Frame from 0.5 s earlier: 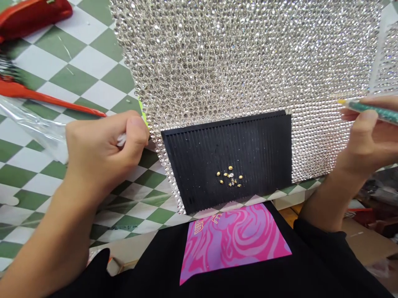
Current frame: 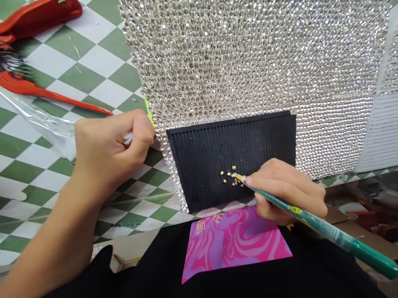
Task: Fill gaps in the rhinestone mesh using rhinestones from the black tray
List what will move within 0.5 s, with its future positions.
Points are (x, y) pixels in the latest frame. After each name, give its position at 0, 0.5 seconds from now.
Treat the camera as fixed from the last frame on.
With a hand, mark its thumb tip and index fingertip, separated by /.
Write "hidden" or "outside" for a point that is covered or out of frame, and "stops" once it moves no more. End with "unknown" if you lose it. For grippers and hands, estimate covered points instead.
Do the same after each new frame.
green rhinestone picker pen with yellow tip: (311, 220) (371, 154)
right hand: (253, 192)/(245, 186) (334, 147)/(335, 132)

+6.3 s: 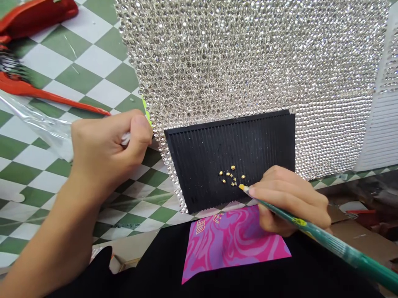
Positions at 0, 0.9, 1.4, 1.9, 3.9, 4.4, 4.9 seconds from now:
green rhinestone picker pen with yellow tip: (317, 234) (344, 194) (394, 100) (390, 100) outside hidden hidden
right hand: (260, 199)/(251, 197) (296, 171)/(291, 167) (378, 98)/(378, 95) (375, 99)/(373, 97) (394, 100)/outside unknown

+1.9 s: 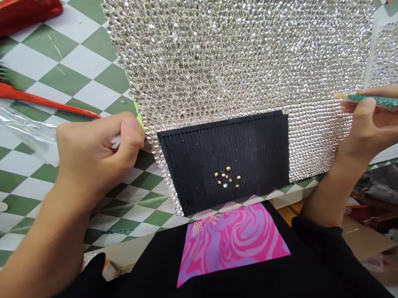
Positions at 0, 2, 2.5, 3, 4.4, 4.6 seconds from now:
green rhinestone picker pen with yellow tip: (377, 100) (394, 103) hidden hidden (387, 101) (384, 100)
right hand: (363, 100)/(362, 97) (380, 100)/(384, 93) unknown

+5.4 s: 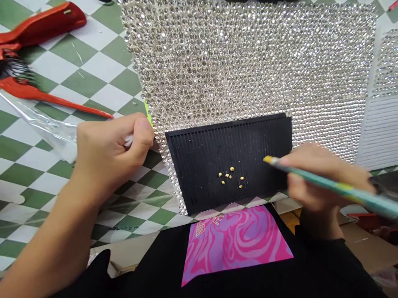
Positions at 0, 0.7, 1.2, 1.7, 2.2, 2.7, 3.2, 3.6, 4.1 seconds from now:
green rhinestone picker pen with yellow tip: (336, 187) (295, 220) (295, 219) (360, 158) (397, 105) (395, 104) (322, 200) (312, 218) (306, 218)
right hand: (289, 167)/(286, 159) (244, 193)/(237, 186) (245, 194)/(237, 187) (322, 149)/(322, 141) (381, 104)/(379, 99) (380, 101)/(374, 98) (273, 179)/(266, 172) (262, 191)/(251, 191) (256, 193)/(245, 191)

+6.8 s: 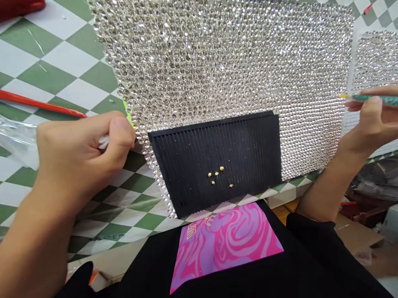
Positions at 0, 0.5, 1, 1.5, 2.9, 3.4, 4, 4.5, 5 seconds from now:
green rhinestone picker pen with yellow tip: (376, 99) (344, 153) (300, 230) (297, 236) (379, 102) (375, 99) (301, 198) (289, 205) (291, 212)

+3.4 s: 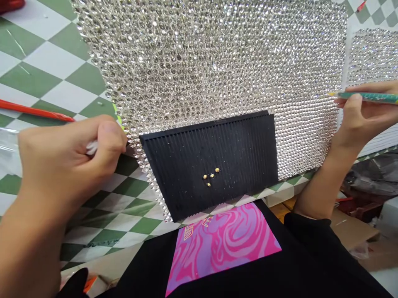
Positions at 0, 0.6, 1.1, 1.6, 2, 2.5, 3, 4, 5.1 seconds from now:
green rhinestone picker pen with yellow tip: (368, 97) (296, 200) (284, 207) (287, 213) (287, 213) (288, 209) (289, 208) (291, 204) (378, 98)
small gold-backed rhinestone: (217, 170) (217, 170) (219, 171) (221, 171) (222, 171) (224, 171) (225, 170) (227, 171) hidden
right hand: (352, 96)/(349, 94) (247, 183)/(238, 179) (239, 181)/(226, 182) (239, 185)/(229, 185) (241, 183)/(229, 184) (244, 179)/(232, 183) (247, 179)/(233, 181) (247, 180)/(233, 181) (365, 97)/(362, 95)

